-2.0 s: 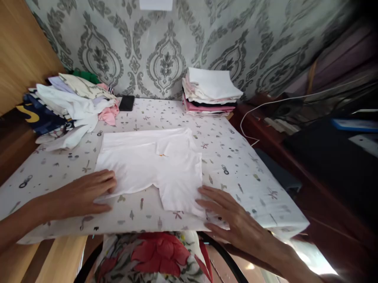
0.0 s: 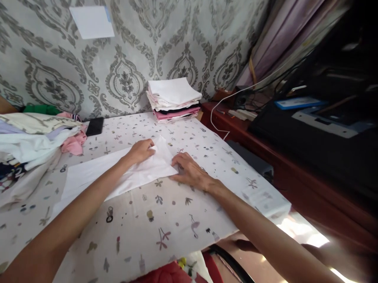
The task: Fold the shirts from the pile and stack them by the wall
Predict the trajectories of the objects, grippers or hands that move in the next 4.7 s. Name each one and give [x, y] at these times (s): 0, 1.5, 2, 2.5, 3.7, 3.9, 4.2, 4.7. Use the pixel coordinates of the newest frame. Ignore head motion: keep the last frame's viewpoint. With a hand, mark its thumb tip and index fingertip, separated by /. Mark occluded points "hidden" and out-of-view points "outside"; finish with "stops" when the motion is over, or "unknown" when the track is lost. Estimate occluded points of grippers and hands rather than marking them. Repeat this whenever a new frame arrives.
white T-shirt: [125, 173] [128, 170] [123, 167] [121, 169] [121, 173] [118, 174] [117, 174] [120, 172]
left hand: [153, 151]/[153, 148] [134, 153]/[133, 149] [153, 163]/[153, 149] [152, 163]/[153, 150] [74, 170]/[80, 172] [78, 193]/[75, 195] [73, 196]/[67, 199] [74, 196]/[76, 195]
right hand: [172, 176]/[172, 169] [175, 164]/[181, 171] [174, 162]/[178, 166] [158, 142]/[154, 138] [128, 171]/[123, 166] [127, 166]/[119, 164] [126, 159]/[120, 159] [128, 158]/[127, 159]

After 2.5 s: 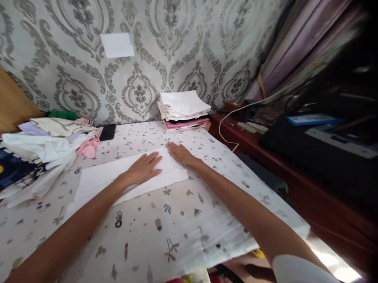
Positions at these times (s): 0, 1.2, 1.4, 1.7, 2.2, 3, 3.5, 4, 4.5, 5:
left hand: [161, 172]/[162, 159] [90, 174]/[94, 176] [91, 197]/[87, 198] [86, 199]/[80, 201] [87, 199]/[88, 198] [74, 200]/[78, 192] [76, 194]/[79, 193] [99, 184]/[100, 185] [151, 156]/[149, 156] [156, 153]/[155, 155]
right hand: [168, 151]/[163, 148] [139, 178]/[134, 173] [137, 174]/[129, 171] [137, 167]/[130, 166] [138, 165]/[137, 167] [132, 173]/[132, 175] [141, 164]/[139, 164] [179, 169]/[183, 176] [181, 176]/[184, 179] [184, 176]/[189, 181]

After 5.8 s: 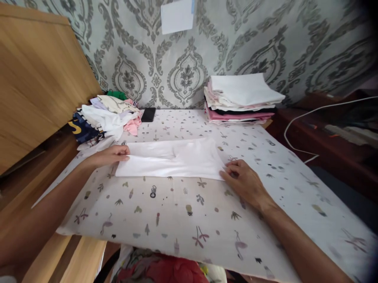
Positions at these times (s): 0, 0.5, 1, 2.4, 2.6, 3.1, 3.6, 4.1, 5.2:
left hand: [132, 160]/[127, 160] [130, 159]/[128, 155] [161, 161]/[162, 161] [127, 148]/[123, 150] [130, 146]/[126, 146] [132, 147]/[133, 147] [137, 163]/[142, 164] [153, 166]/[152, 155] [136, 150]/[138, 152]
right hand: [220, 171]/[228, 180] [222, 172]/[229, 181] [205, 146]/[205, 149] [155, 160]/[153, 151] [145, 164]/[143, 153] [146, 162]/[144, 158] [147, 162]/[143, 157] [145, 158]/[141, 150] [148, 144]/[143, 144]

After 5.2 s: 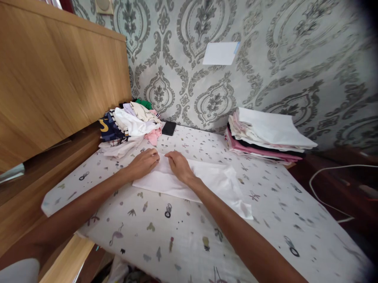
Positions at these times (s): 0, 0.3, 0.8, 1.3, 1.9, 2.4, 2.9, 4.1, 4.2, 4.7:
white T-shirt: [189, 179] [188, 178] [187, 179] [188, 178] [205, 181] [210, 184] [208, 184] [207, 181] [209, 181] [228, 186]
left hand: [157, 161]/[157, 163] [153, 163]/[150, 164] [148, 154]/[149, 151] [150, 153]/[146, 152] [178, 149]/[177, 146] [192, 156]/[191, 159] [193, 172]/[193, 162] [193, 170]/[186, 163] [198, 169]/[191, 162] [237, 179]/[233, 169]
right hand: [169, 158]/[163, 156] [181, 156]/[173, 154] [178, 156]/[173, 153] [142, 188]/[139, 181] [181, 187]/[186, 185] [190, 196]/[198, 197] [190, 196]/[196, 198] [209, 161]/[203, 156] [212, 161]/[205, 156] [255, 174]/[226, 167]

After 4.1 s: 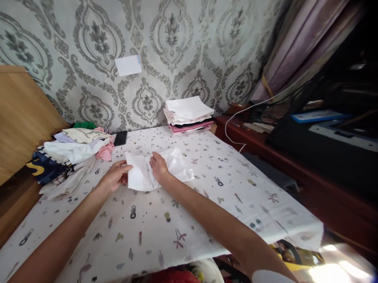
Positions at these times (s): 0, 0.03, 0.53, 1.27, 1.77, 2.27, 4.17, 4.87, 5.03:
white T-shirt: [157, 169] [158, 169] [173, 165] [175, 166] [173, 167] [174, 161] [183, 107] stops
cream T-shirt with dark lettering: [84, 135] [84, 135] [84, 135] [84, 135] [84, 135] [84, 135] [84, 135] [121, 132] [152, 161]
left hand: [136, 167]/[133, 164] [139, 165]/[136, 162] [173, 157]/[171, 151] [188, 167]/[181, 155] [162, 157]/[157, 153] [171, 155]/[170, 140] [113, 143]/[117, 143] [110, 121]/[111, 126] [138, 147]/[139, 154]
right hand: [154, 153]/[152, 151] [156, 152]/[153, 150] [184, 147]/[167, 151] [184, 147]/[180, 144] [180, 158]/[182, 152] [185, 146]/[179, 146] [175, 108]/[176, 109] [133, 147]/[132, 133] [136, 165]/[134, 163]

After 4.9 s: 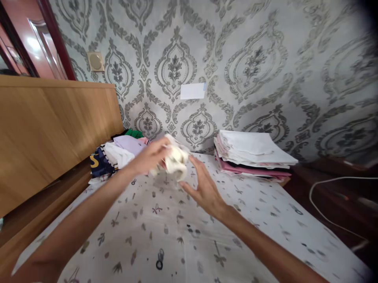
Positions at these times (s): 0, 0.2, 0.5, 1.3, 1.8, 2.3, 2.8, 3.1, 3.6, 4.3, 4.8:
cream T-shirt with dark lettering: [173, 160] [205, 215] [204, 223] [177, 240] [182, 238] [182, 231] [181, 216] [179, 216] [178, 252] [178, 245] [177, 238]
left hand: [170, 150]/[168, 153] [203, 201]/[198, 207] [190, 237]/[196, 217] [155, 164]/[153, 163] [144, 197]/[145, 189] [147, 168]/[145, 168] [143, 183]/[142, 176] [144, 241]/[142, 230] outside [161, 192]/[161, 183] [149, 173]/[151, 174]
right hand: [183, 183]/[185, 165] [182, 208]/[179, 203] [210, 224]/[202, 214] [232, 202]/[234, 196] [215, 219]/[205, 200] [199, 169]/[195, 166] [209, 190]/[208, 180] [241, 272]/outside outside [197, 176]/[200, 175] [200, 166]/[201, 169]

